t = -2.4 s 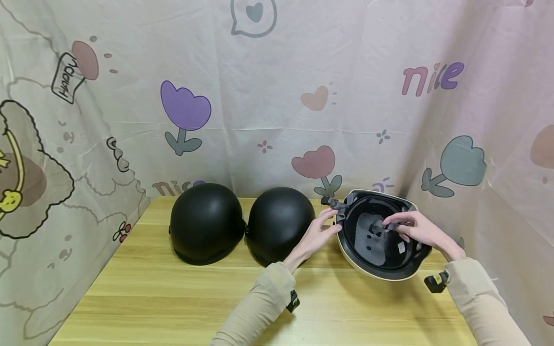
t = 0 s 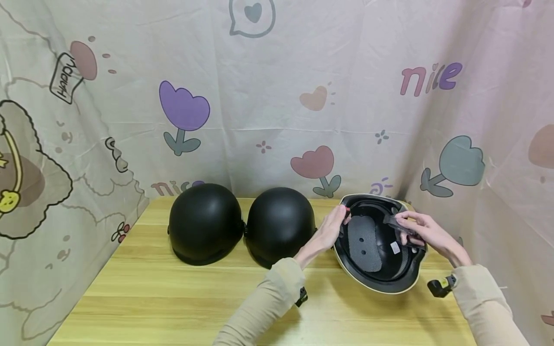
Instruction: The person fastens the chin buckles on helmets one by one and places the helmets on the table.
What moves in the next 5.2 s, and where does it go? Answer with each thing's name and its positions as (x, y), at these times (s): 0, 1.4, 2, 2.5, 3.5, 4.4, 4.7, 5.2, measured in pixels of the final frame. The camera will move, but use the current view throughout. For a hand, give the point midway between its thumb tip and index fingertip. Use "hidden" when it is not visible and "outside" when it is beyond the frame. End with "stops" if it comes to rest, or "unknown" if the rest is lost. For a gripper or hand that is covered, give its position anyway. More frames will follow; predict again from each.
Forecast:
left hand: (344, 214) (357, 222) (359, 226) (356, 230) (356, 231) (353, 232) stops
right hand: (396, 224) (391, 222) (391, 228) (390, 230) (389, 231) (382, 230) (375, 231) (372, 231)

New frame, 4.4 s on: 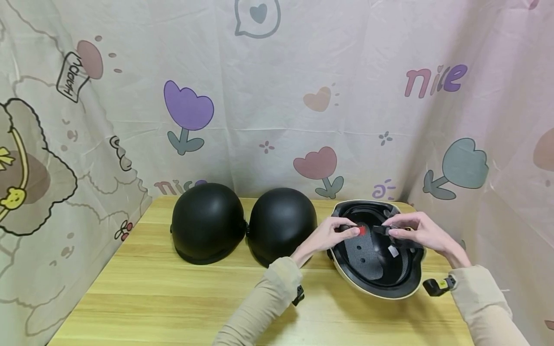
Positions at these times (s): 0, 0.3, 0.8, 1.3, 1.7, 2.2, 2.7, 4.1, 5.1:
left hand: (355, 233) (355, 234) (356, 235) (355, 236) (354, 236) (354, 239) (354, 237) (352, 236) (341, 234)
right hand: (385, 232) (378, 233) (375, 233) (375, 232) (375, 233) (375, 235) (375, 234) (388, 231) (402, 248)

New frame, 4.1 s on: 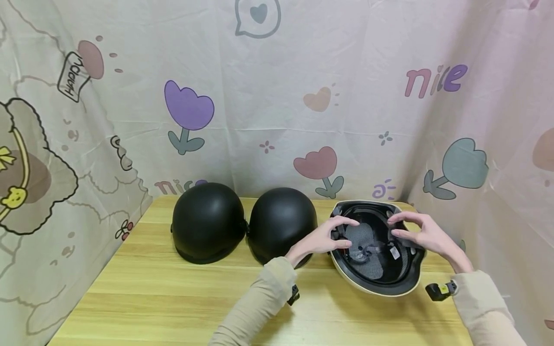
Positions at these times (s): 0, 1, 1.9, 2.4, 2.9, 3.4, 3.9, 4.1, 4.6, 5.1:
cream helmet: (377, 248) (375, 243) (370, 232) (368, 229) (366, 227) (366, 226) (364, 225) stops
left hand: (352, 236) (341, 234) (332, 222) (329, 218) (328, 215) (329, 213) stops
right hand: (388, 231) (402, 248) (400, 237) (397, 234) (394, 233) (391, 234) (388, 234) (388, 235) (386, 237) (383, 239)

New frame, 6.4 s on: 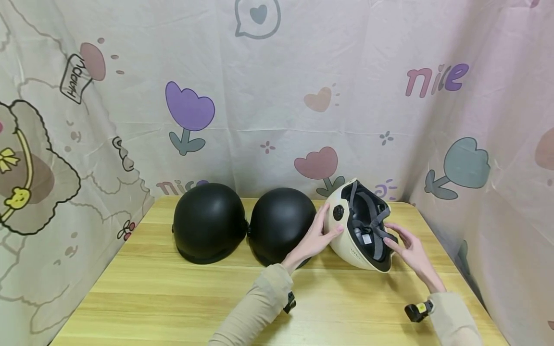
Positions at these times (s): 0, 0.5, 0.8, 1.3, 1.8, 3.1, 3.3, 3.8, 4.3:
right hand: (382, 234) (364, 219) (354, 214) (346, 210) (349, 212) (366, 207) (371, 205) (374, 204) (381, 204)

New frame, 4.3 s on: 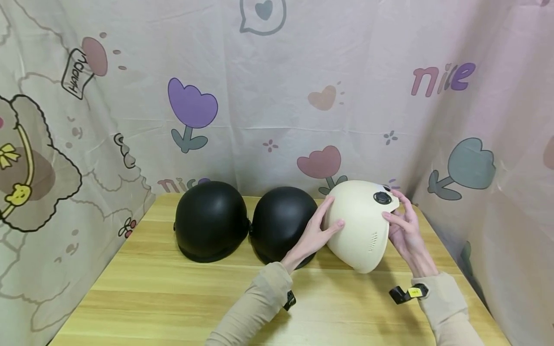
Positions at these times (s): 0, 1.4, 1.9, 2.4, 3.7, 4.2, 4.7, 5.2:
cream helmet: (360, 224) (375, 226) (379, 228) (379, 228) (371, 226) (370, 230) (367, 230) (366, 232)
left hand: (335, 210) (341, 216) (337, 228) (349, 243) (339, 229) (339, 233) (337, 234) (339, 240)
right hand: (386, 204) (412, 210) (413, 213) (408, 212) (405, 217) (399, 221) (397, 219) (398, 224)

